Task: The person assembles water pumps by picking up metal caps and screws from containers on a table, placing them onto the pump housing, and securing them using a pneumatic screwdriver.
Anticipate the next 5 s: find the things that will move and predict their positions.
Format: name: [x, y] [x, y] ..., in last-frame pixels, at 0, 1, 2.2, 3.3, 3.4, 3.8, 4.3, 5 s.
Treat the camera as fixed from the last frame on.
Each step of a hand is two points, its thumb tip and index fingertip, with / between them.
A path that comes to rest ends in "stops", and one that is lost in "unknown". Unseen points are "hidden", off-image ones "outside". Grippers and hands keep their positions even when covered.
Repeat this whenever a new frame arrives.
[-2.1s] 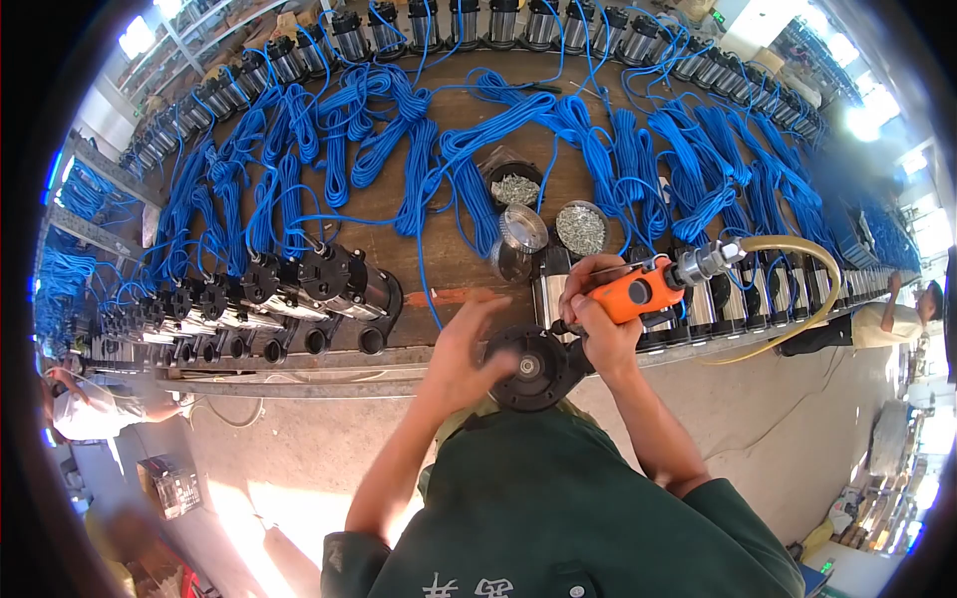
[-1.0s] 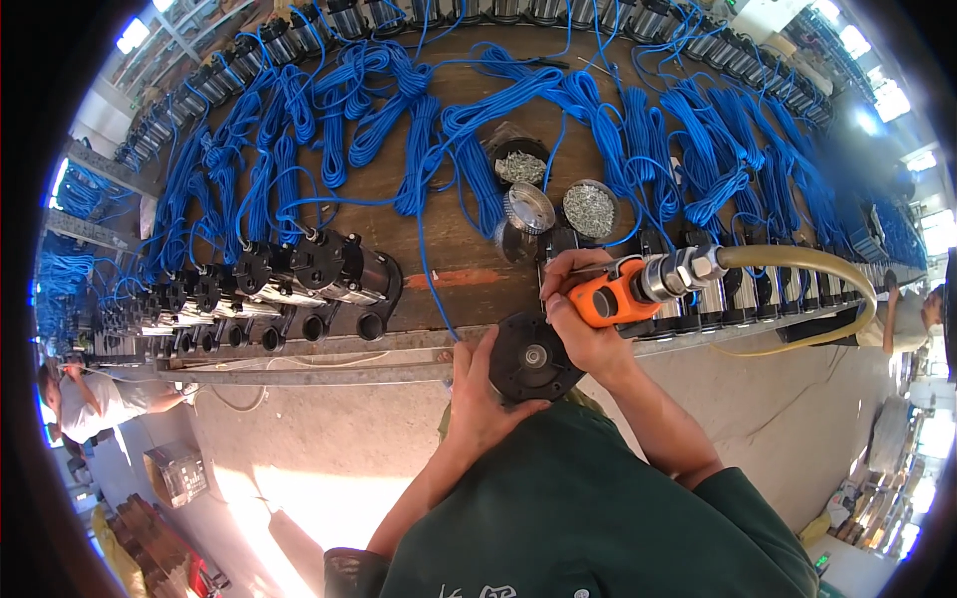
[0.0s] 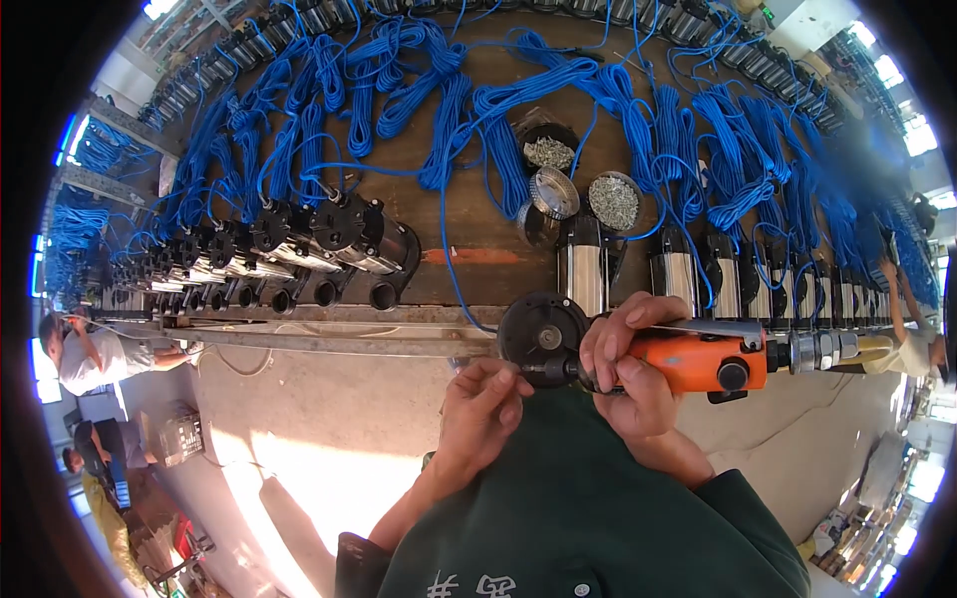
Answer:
orange pneumatic screwdriver: [695, 362] [631, 377] [662, 374] [712, 366] [712, 364] [715, 352] [658, 279] [608, 271]
small silver screw: hidden hidden hidden [524, 368] [525, 368] [527, 363] [533, 294] hidden
left hand: [503, 370]/[512, 369] [542, 383]/[539, 364] [456, 353]/[466, 338] [521, 375]/[508, 361] [523, 375]/[511, 362] [522, 370]/[513, 359] [508, 278]/[528, 292] [467, 302]/[470, 287]
right hand: [624, 365]/[637, 317] [570, 375]/[574, 342] [590, 365]/[599, 327] [662, 373]/[673, 322] [662, 369]/[675, 315] [661, 360]/[671, 309] [588, 280]/[601, 238] [542, 283]/[542, 248]

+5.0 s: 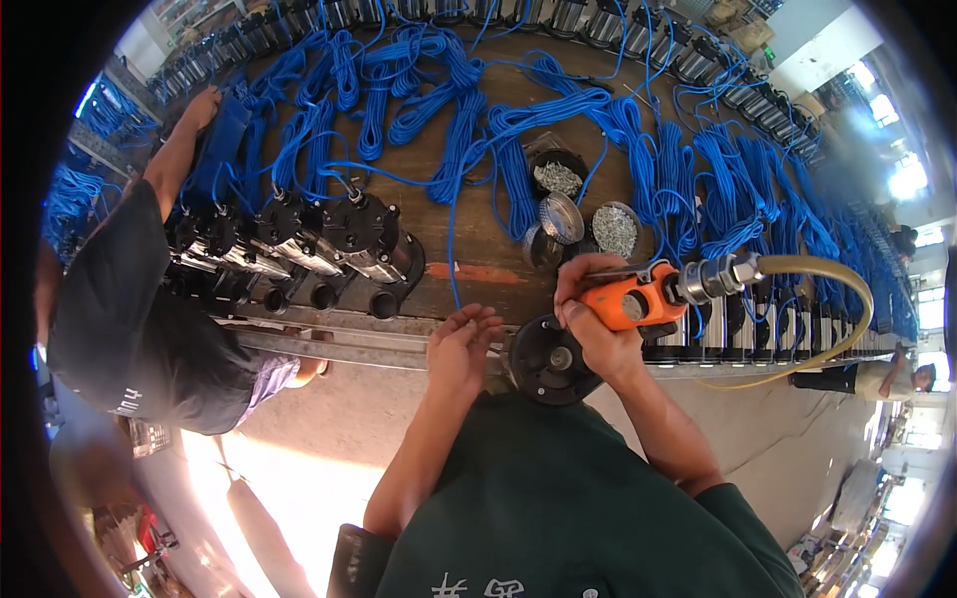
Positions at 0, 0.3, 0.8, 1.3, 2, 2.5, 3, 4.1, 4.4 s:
orange pneumatic screwdriver: [631, 299] [623, 295] [614, 295] [668, 312] [701, 336] [726, 332] [740, 348] [711, 390] [697, 383]
black and steel water pump: [555, 360] [555, 360] [555, 360] [555, 360] [555, 360] [555, 360] [555, 360] [571, 348] [580, 350]
left hand: [474, 319]/[477, 304] [484, 311]/[496, 303] [496, 315]/[499, 304] [531, 323]/[538, 317] [557, 299]/[560, 307] [571, 302]/[574, 303] [586, 316]/[588, 313] [607, 403]/[614, 375] [536, 339]/[540, 312]
right hand: [568, 306]/[571, 272] [561, 305]/[556, 282] [550, 304]/[550, 269] [600, 311]/[610, 269] [655, 329]/[666, 301] [684, 312]/[702, 286] [706, 331]/[719, 305] [678, 379]/[693, 358] [662, 373]/[674, 355]

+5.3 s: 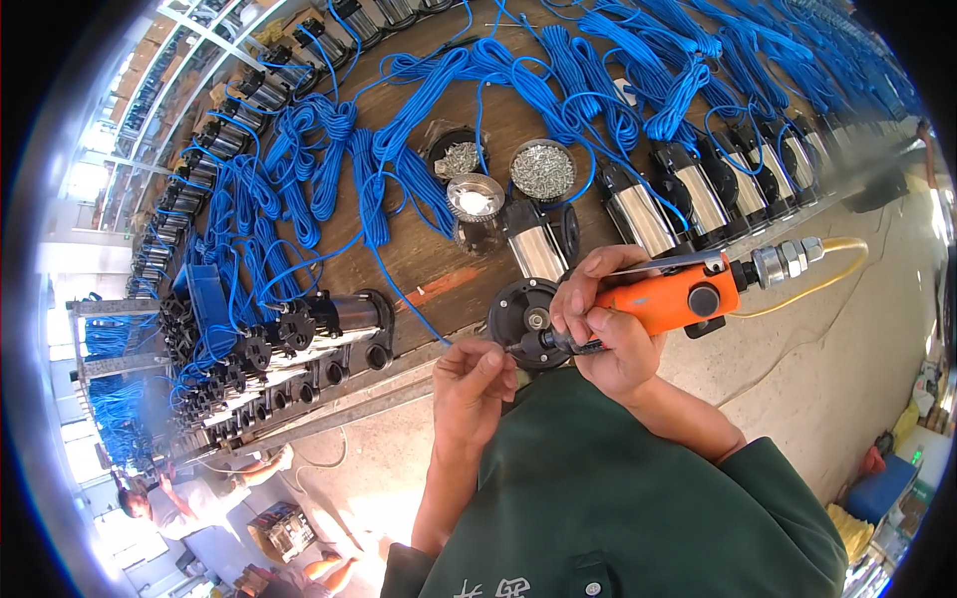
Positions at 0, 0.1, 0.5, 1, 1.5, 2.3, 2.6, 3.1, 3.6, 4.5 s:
orange pneumatic screwdriver: [665, 299] [662, 300] [660, 298] [611, 301] [599, 323] [756, 303] [746, 302] [780, 277] [764, 284] [678, 255]
left hand: [493, 353]/[491, 348] [492, 351]/[489, 348] [488, 349]/[496, 353] [496, 333]/[512, 331] [473, 278]/[477, 276] [534, 185]/[535, 179] [536, 176]/[533, 171] [507, 240]/[513, 247] [529, 286]/[545, 275] [572, 334]/[575, 294]
right hand: [596, 316]/[596, 267] [594, 316]/[596, 268] [598, 317]/[594, 265] [543, 319]/[543, 283] [532, 327]/[517, 290] [701, 296]/[722, 261] [695, 297]/[704, 262] [729, 266]/[735, 222] [716, 276]/[718, 228] [624, 260]/[633, 235]

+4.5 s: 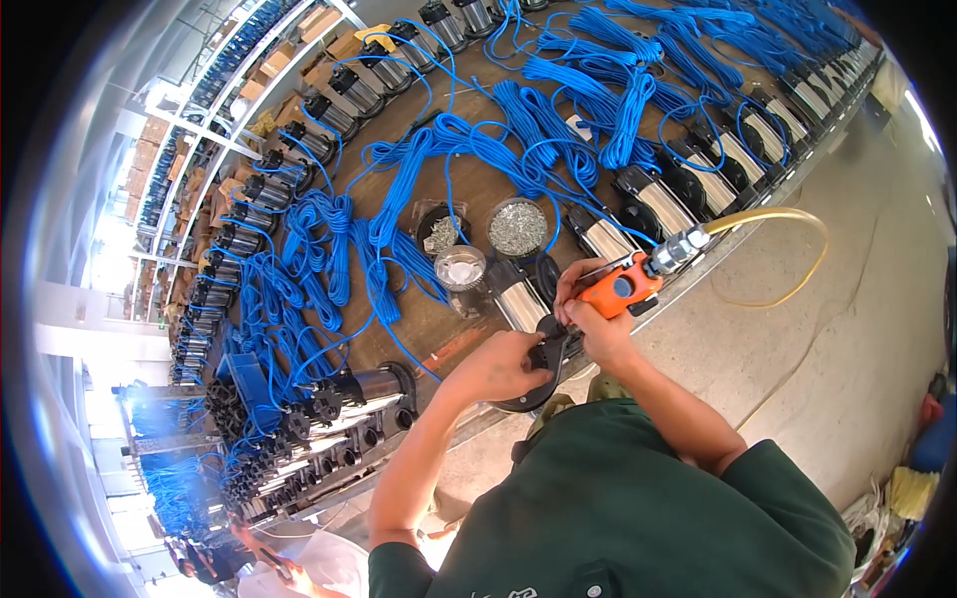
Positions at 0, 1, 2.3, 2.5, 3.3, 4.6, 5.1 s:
orange pneumatic screwdriver: [619, 287] [645, 300] [679, 294] [682, 300] [679, 306] [716, 316] [733, 303]
round metal cap: [459, 268] [456, 270] [516, 359] stops
left hand: [546, 376]/[548, 340] [454, 297]/[451, 274] [533, 401]/[499, 326] [529, 405]/[514, 338] [534, 403]/[517, 342] [428, 229]/[433, 228] [399, 244]/[413, 253]
right hand: [569, 305]/[571, 281] [591, 308]/[594, 276] [640, 302]/[639, 279] [645, 307]/[644, 284] [645, 313]/[645, 290] [688, 319]/[689, 299] [693, 304]/[692, 272]

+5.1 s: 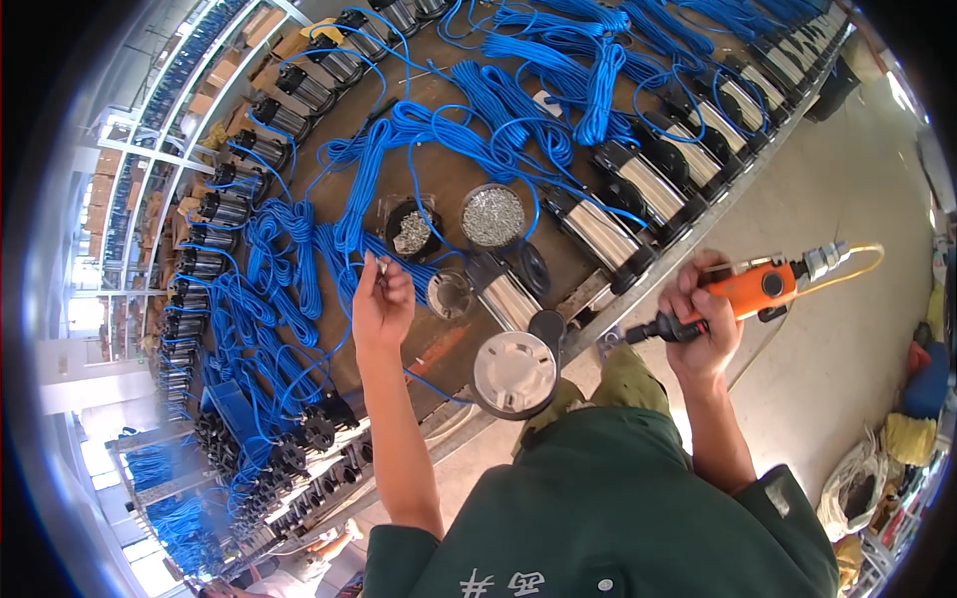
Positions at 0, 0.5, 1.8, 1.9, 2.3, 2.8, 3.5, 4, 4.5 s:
orange pneumatic screwdriver: [742, 292] [703, 318] [613, 300] [599, 305] [592, 312] [625, 298] [620, 318] [619, 311] [625, 322]
left hand: [365, 258]/[381, 265] [481, 380]/[487, 376] [485, 375]/[467, 356] [492, 382]/[469, 361] [497, 389]/[473, 367] [416, 395]/[419, 388] [463, 382]/[479, 371] [462, 353]/[480, 349] [456, 352]/[474, 359]
right hand: [701, 296]/[695, 261] [644, 335]/[633, 278] [561, 331]/[557, 309] [549, 335]/[545, 315] [541, 343]/[534, 316] [555, 330]/[549, 294] [546, 344]/[546, 299] [550, 334]/[553, 287] [557, 342]/[562, 294]

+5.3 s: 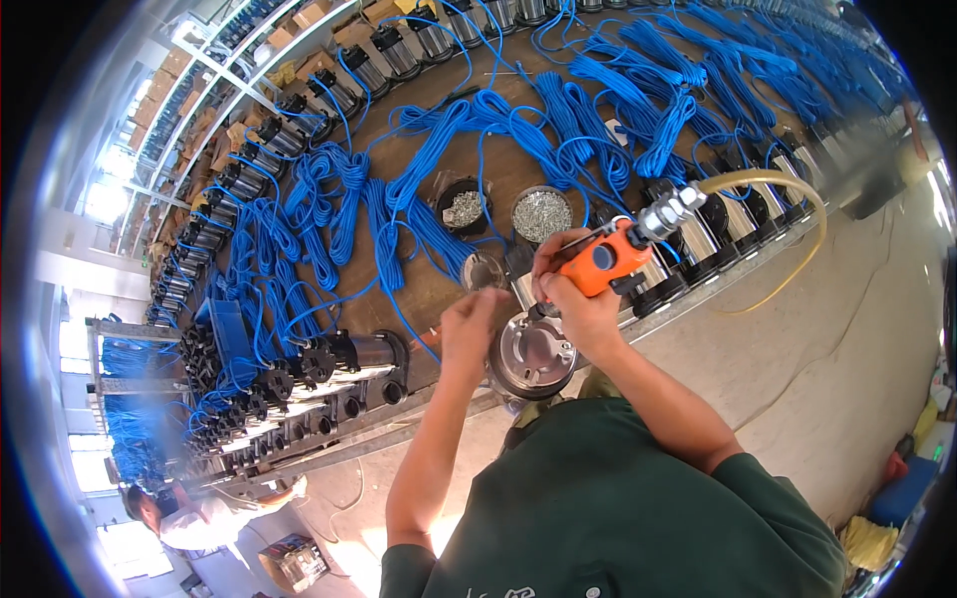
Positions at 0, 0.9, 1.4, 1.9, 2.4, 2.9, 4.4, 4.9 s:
orange pneumatic screwdriver: [601, 260] [639, 286] [643, 297] [635, 309] [605, 328] [646, 287] [673, 249] [673, 249]
black and steel water pump: [532, 359] [532, 359] [532, 359] [532, 359] [525, 356] [536, 357] [409, 323] [431, 326]
left hand: [487, 296]/[502, 301] [459, 309]/[477, 327] [479, 316]/[499, 330] [535, 384]/[532, 369] [541, 391]/[530, 355] [540, 393]/[518, 353] [448, 357]/[464, 369] [458, 350]/[462, 361]
right hand: [546, 278]/[549, 255] [571, 289]/[578, 256] [577, 307]/[583, 270] [573, 333]/[576, 299] [543, 358]/[539, 330] [586, 308]/[579, 270] [402, 349]/[401, 292] [459, 335]/[454, 288]

